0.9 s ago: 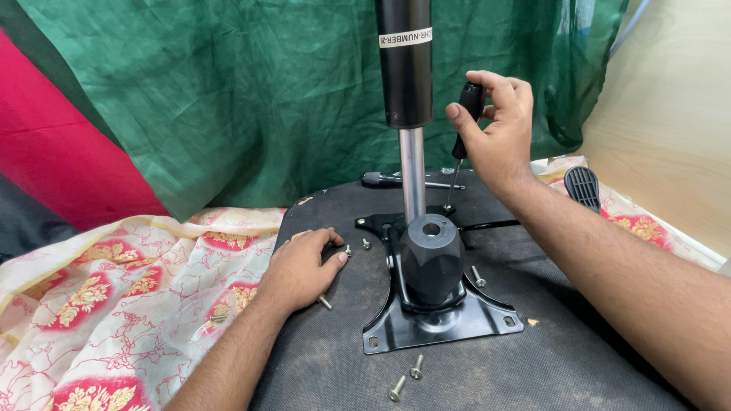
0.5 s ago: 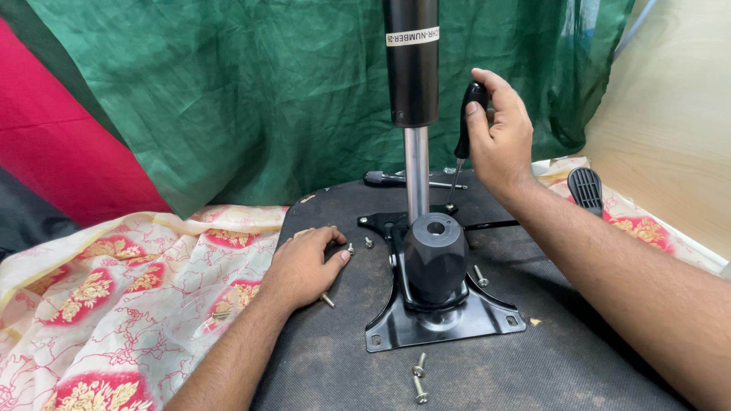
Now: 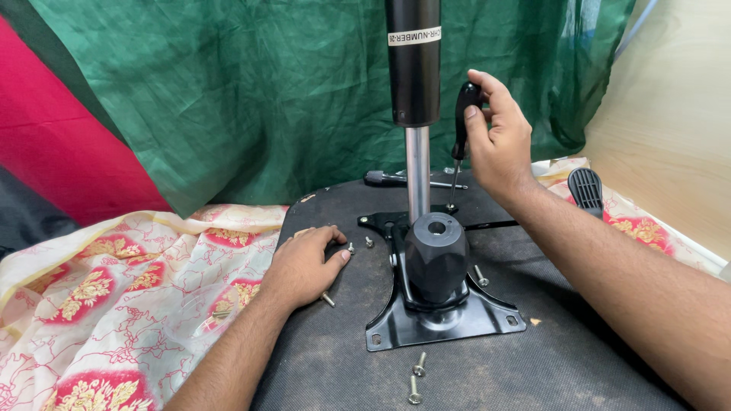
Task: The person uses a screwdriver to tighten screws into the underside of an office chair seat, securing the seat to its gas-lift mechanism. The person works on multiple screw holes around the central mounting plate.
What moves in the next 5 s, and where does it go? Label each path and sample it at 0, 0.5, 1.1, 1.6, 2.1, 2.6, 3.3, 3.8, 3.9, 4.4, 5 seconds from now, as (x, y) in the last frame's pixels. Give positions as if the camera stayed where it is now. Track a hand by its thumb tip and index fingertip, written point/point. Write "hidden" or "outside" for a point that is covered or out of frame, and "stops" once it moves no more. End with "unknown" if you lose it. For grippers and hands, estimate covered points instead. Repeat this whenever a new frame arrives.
black-handled screwdriver: (461, 137) (464, 136) (462, 139) (464, 139) (460, 139) (462, 140) (445, 132) (452, 133) stops
right hand: (466, 108)/(472, 73) (471, 110)/(476, 75) (468, 108)/(478, 72) (473, 106)/(477, 71) (465, 111)/(477, 69) (468, 111)/(481, 70) (438, 94)/(441, 67) (451, 93)/(450, 62) (448, 88)/(447, 64) (448, 86)/(452, 51) (461, 84)/(457, 66)

